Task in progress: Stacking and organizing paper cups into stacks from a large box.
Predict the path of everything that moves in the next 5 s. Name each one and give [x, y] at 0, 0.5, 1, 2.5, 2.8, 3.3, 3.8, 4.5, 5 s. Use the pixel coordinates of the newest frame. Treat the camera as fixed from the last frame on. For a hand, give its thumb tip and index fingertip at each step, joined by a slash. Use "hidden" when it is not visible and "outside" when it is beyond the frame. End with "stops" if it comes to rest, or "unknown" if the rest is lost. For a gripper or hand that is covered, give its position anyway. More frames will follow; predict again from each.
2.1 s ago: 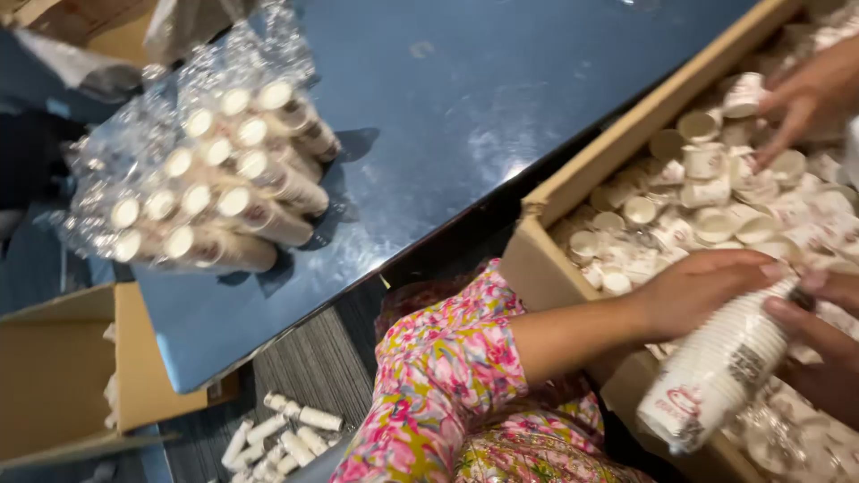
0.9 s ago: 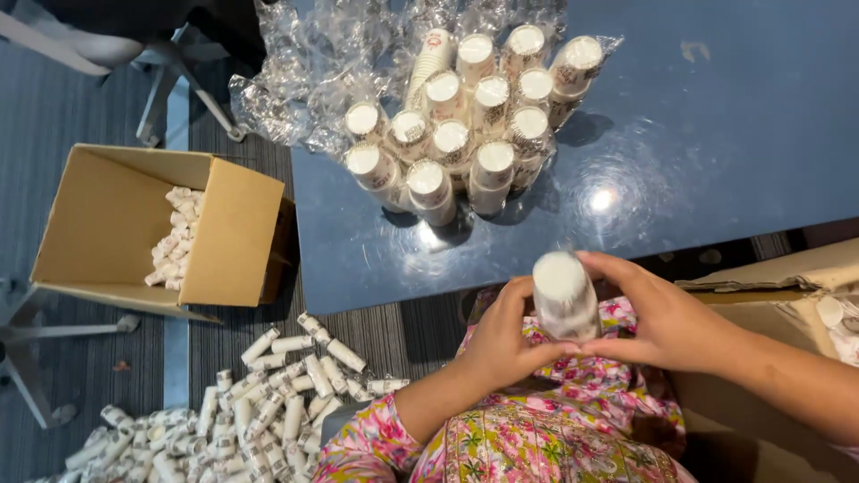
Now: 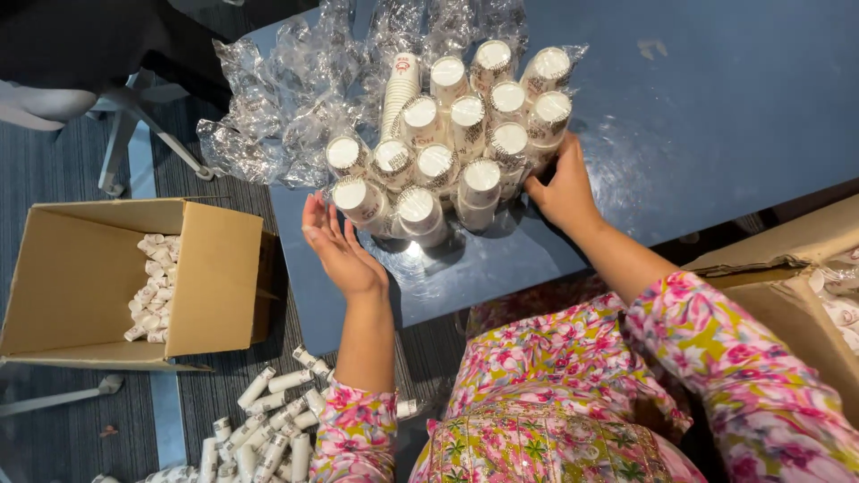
plastic-wrapped stack of paper cups: [545, 131] [573, 116] [570, 105] [558, 100] [558, 100] [558, 100] [558, 100] [572, 119] [562, 128]
plastic-wrapped stack of paper cups: [400, 94] [400, 94] [414, 60] [395, 38] [406, 46] [428, 26] stops
plastic-wrapped stack of paper cups: [349, 160] [349, 160] [349, 160] [349, 160] [349, 160] [358, 93] [384, 64] [400, 54] [400, 54]
plastic-wrapped stack of paper cups: [365, 208] [365, 208] [365, 208] [365, 208] [365, 208] [365, 208] [365, 208] [382, 175] [358, 143]
left hand: [310, 229]/[313, 198] [369, 55]/[357, 48] [438, 65]/[416, 60] [317, 53]/[393, 78] [322, 48]/[392, 80] [340, 134]/[347, 82] [385, 118]/[373, 72] [345, 189]/[335, 156] [318, 147]/[339, 131]
right hand: [529, 175]/[553, 127] [590, 150]/[601, 129] [593, 140]/[602, 122] [590, 136]/[587, 121] [576, 138]/[571, 125] [580, 137]/[573, 126] [569, 135]/[562, 123] [616, 102]/[586, 85] [596, 110]/[564, 100]

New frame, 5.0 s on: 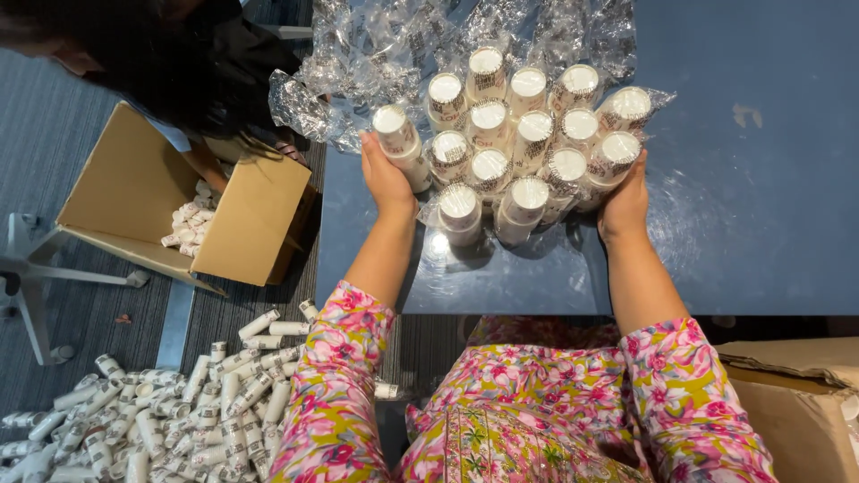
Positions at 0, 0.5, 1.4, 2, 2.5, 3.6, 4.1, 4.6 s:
plastic-wrapped stack of paper cups: [608, 166] [612, 159] [602, 159] [756, 140] stops
plastic-wrapped stack of paper cups: [401, 145] [421, 119] [430, 115] [432, 117] [451, 108] stops
plastic-wrapped stack of paper cups: [460, 216] [460, 216] [460, 216] [460, 216] [460, 216] [427, 149] [479, 143] [479, 143]
left hand: [362, 142]/[385, 129] [387, 133]/[415, 105] [397, 127]/[421, 100] [399, 128]/[423, 97] [423, 238]/[391, 194] [435, 184]/[406, 144] [385, 164]/[357, 152] unknown
right hand: [647, 154]/[616, 136] [650, 150]/[614, 132] [643, 146]/[615, 125] [531, 260]/[628, 189] [557, 234]/[634, 194] [579, 228]/[620, 199] [630, 207]/[647, 192] outside

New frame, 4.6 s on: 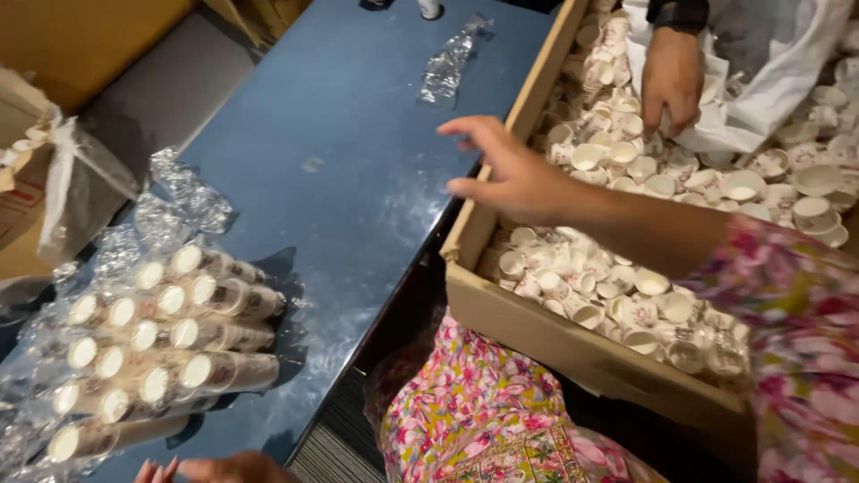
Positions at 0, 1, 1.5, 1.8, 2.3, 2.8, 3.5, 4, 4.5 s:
unwrapped stack of nested paper cups: hidden [523, 203] [512, 180] [513, 180] [520, 183] [524, 178] stops
white paper cup with red print: hidden hidden [568, 143] [572, 141] [521, 179] hidden hidden hidden hidden
white paper cup with red print: hidden hidden hidden hidden hidden [575, 144] [555, 158] hidden hidden
right hand: [451, 186]/[441, 132] [533, 204]/[520, 199] [564, 159]/[565, 149] [560, 155]/[569, 151] [539, 198]/[532, 185] [579, 150]/[575, 138] [556, 163]/[547, 149] [584, 162]/[600, 151] [528, 240]/[522, 232]

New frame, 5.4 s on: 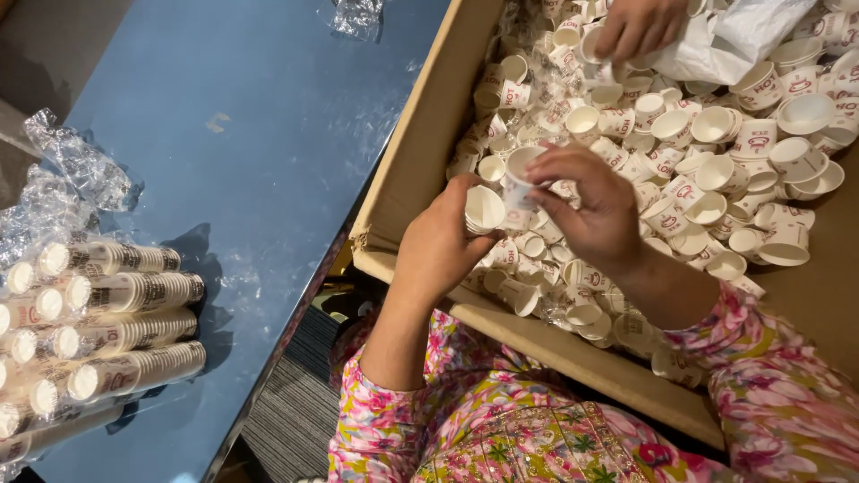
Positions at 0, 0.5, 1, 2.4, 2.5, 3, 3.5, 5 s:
unwrapped stack of nested paper cups: [482, 211] [469, 199] [486, 228] [484, 211] [466, 202] [454, 205] [454, 204] [470, 218]
white paper cup with red print: [523, 176] [470, 194] hidden hidden hidden hidden hidden hidden
left hand: [499, 238]/[476, 179] [489, 222]/[461, 163] [499, 250]/[481, 185] [494, 236]/[478, 173] [487, 224]/[459, 171] [477, 219]/[444, 171] [478, 218]/[445, 170] [495, 233]/[469, 181]
right hand: [525, 195]/[531, 175] [495, 225]/[485, 207] [531, 209]/[525, 197] [505, 215]/[499, 198] [501, 224]/[492, 194] [518, 241]/[514, 230] [454, 229]/[447, 214] [529, 174]/[528, 164]

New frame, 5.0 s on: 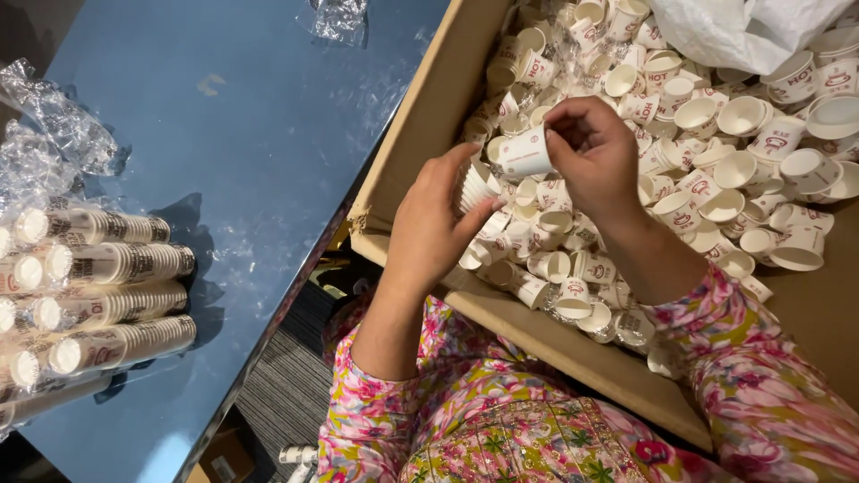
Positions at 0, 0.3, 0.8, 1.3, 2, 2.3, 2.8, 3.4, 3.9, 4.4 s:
unwrapped stack of nested paper cups: [476, 188] [499, 191] [481, 179] [479, 183] [463, 168] [465, 168] [465, 168] [473, 166] [489, 163] [489, 171]
white paper cup with red print: [526, 153] [511, 178] hidden hidden hidden hidden hidden hidden hidden hidden
white paper cup with red print: hidden hidden hidden [496, 147] [466, 154] hidden hidden hidden hidden hidden
white paper cup with red print: hidden hidden hidden hidden hidden hidden [503, 162] [603, 128] [493, 148] hidden
left hand: [502, 205]/[477, 148] [514, 214]/[504, 149] [497, 192]/[475, 143] [498, 195]/[463, 119] [477, 178]/[455, 131] [481, 178]/[459, 131] [481, 176]/[462, 131] [489, 177]/[469, 127] [507, 186]/[478, 109] [511, 196]/[470, 115]
right hand: [538, 143]/[538, 132] [524, 159]/[516, 152] [511, 195]/[507, 191] [525, 155]/[525, 144] [463, 191]/[462, 192] [462, 191]/[459, 184] [495, 183]/[495, 136] [584, 157]/[564, 114] [521, 155]/[513, 107] [538, 163]/[542, 127]

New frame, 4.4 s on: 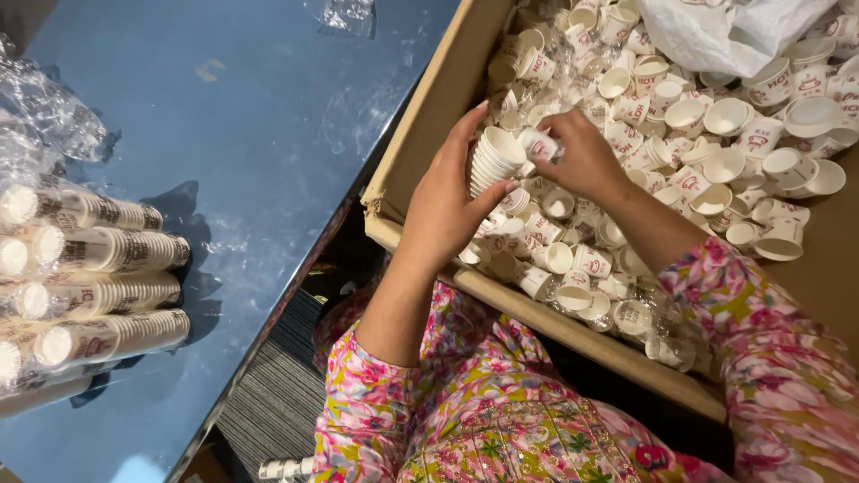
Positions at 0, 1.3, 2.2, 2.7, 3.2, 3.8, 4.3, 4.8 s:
white paper cup with red print: hidden [523, 153] [535, 139] [538, 134] [522, 150] hidden hidden hidden
left hand: [514, 187]/[479, 107] [514, 188]/[496, 119] [508, 188]/[492, 119] [510, 190]/[494, 120] [512, 205]/[494, 125] [507, 194]/[493, 115] [507, 198]/[492, 119] [512, 206]/[493, 114]
right hand: [537, 166]/[542, 132] [521, 173]/[520, 134] [538, 149]/[539, 121] [540, 140]/[550, 112] [544, 178]/[512, 136] [530, 155]/[535, 123] [493, 220]/[493, 215] [566, 143]/[571, 118]

